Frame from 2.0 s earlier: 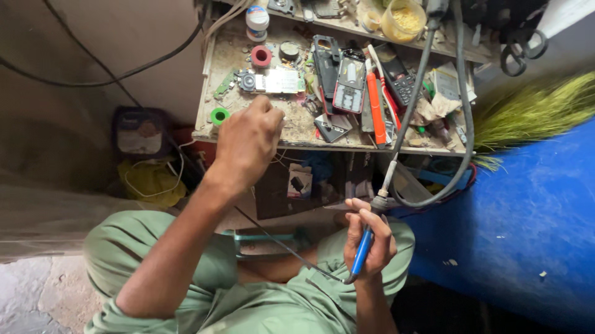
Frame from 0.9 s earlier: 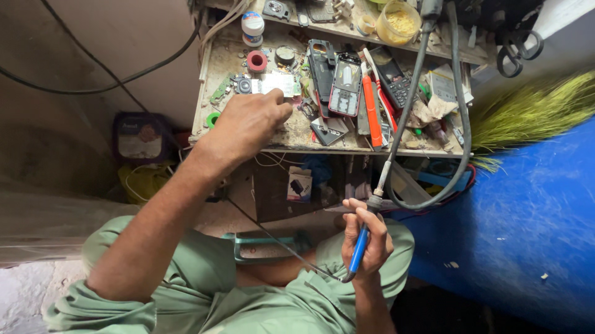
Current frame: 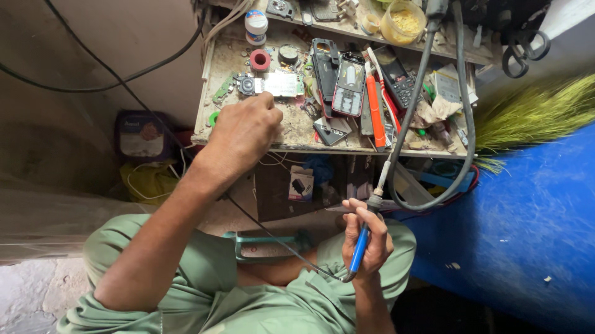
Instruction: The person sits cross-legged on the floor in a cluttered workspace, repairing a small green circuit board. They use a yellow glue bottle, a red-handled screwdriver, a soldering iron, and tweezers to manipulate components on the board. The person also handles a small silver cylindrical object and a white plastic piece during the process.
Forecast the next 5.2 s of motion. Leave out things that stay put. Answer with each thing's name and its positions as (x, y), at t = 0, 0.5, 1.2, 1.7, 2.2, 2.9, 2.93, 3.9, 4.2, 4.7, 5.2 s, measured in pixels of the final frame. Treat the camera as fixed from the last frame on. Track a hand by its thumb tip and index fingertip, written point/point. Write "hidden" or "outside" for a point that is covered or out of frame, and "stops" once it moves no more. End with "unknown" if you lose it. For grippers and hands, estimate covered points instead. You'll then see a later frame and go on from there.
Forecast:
blue-handled soldering iron: (369, 224) (374, 224) (388, 125) (416, 124) (354, 79) (350, 56) (351, 56) (354, 220) (394, 235) (394, 226) (388, 229)
orange utility knife: (375, 109) (375, 109) (369, 102) (393, 90) (319, 69) (317, 54) (318, 54) (332, 189) (352, 197) (347, 198) (339, 199)
left hand: (276, 126)/(270, 123) (274, 131)/(268, 133) (266, 109)/(258, 107) (257, 106)/(249, 101) (287, 73)/(274, 52) (285, 65)/(269, 40) (284, 65)/(269, 39) (272, 141)/(266, 130) (268, 151)/(260, 142) (294, 169)/(292, 158) (288, 168)/(286, 169)
right hand: (350, 213)/(362, 208) (357, 212)/(366, 207) (369, 133)/(377, 111) (400, 124)/(407, 103) (339, 80)/(341, 68) (337, 60)/(337, 53) (337, 59)/(338, 52) (354, 221)/(345, 211) (370, 230)/(380, 223) (372, 225)/(388, 216) (365, 226)/(378, 221)

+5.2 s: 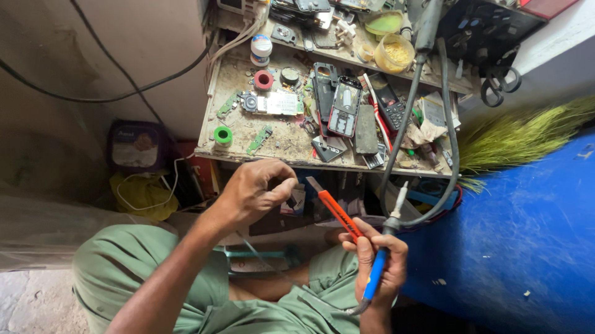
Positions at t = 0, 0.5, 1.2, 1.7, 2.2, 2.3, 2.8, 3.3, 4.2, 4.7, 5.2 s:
blue-handled soldering iron: (385, 244) (390, 241) (384, 236) (398, 178) (350, 88) (348, 86) (342, 82) (361, 87) (355, 198) (352, 196) (351, 195)
orange utility knife: (339, 213) (345, 213) (345, 206) (356, 153) (320, 80) (317, 79) (314, 79) (322, 84) (319, 170) (313, 171) (312, 170)
left hand: (294, 182)/(291, 183) (243, 170)/(230, 172) (192, 169)/(191, 149) (240, 123)/(233, 118) (294, 87)/(282, 60) (294, 84)/(283, 57) (289, 87)/(280, 31) (289, 86)/(276, 19) (272, 158)/(274, 147) stops
right hand: (363, 241)/(376, 236) (367, 239)/(380, 233) (358, 233)/(374, 228) (368, 176)/(385, 169) (333, 90)/(340, 85) (330, 88)/(336, 83) (323, 85)/(331, 80) (338, 87)/(349, 81) (334, 193)/(345, 187) (332, 195)/(341, 188) (333, 195)/(340, 187)

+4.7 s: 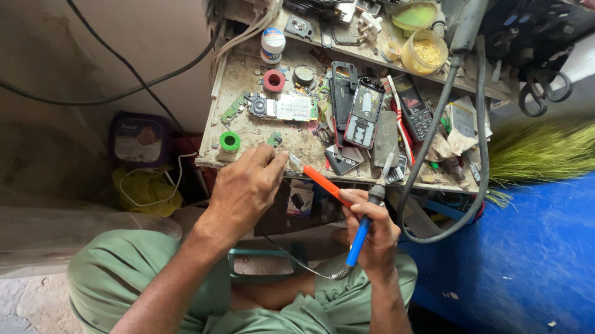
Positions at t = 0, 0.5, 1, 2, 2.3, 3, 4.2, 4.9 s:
blue-handled soldering iron: (369, 213) (367, 213) (382, 219) (420, 169) (419, 170) (420, 173) (323, 227) (372, 201)
orange utility knife: (327, 186) (325, 185) (338, 186) (405, 128) (404, 128) (401, 135) (400, 148) (400, 148)
metal tweezers: hidden hidden hidden hidden hidden (323, 136) (271, 220) (227, 147)
left hand: (282, 172)/(285, 154) (282, 171)/(285, 155) (282, 171)/(285, 157) (335, 176)/(326, 170) (350, 158)/(329, 151) (316, 150)/(306, 154) (271, 222)/(269, 210) (243, 153)/(237, 138)
right hand: (346, 211)/(357, 205) (347, 211)/(356, 204) (360, 210)/(375, 208) (404, 159)/(418, 153) (403, 158)/(419, 152) (405, 161)/(421, 154) (291, 231)/(305, 225) (397, 203)/(370, 181)

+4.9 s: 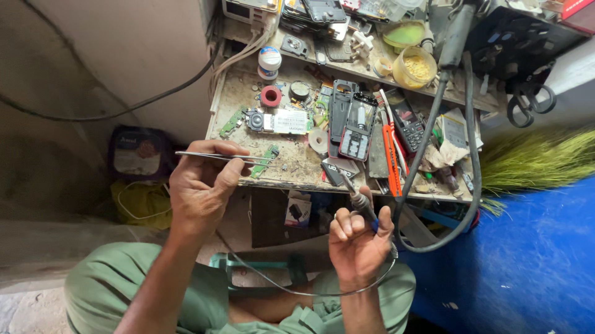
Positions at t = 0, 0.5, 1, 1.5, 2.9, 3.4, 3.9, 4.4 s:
blue-handled soldering iron: (364, 208) (363, 214) (298, 191) (291, 189) (292, 190) (303, 192) (286, 194) (308, 196)
metal tweezers: (223, 157) (180, 154) (169, 165) (169, 163) (167, 162) (176, 161) (178, 162) (184, 162)
left hand: (238, 162)/(232, 148) (209, 158)/(180, 133) (187, 167)/(150, 140) (188, 165)/(153, 141) (187, 164)/(155, 142) (193, 163)/(174, 148) (198, 163)/(181, 150) (202, 164)/(186, 149)
right hand: (389, 210)/(362, 189) (351, 206)/(350, 190) (284, 182)/(287, 166) (278, 184)/(281, 168) (279, 184)/(282, 167) (289, 187)/(292, 170) (271, 187)/(274, 169) (298, 188)/(302, 173)

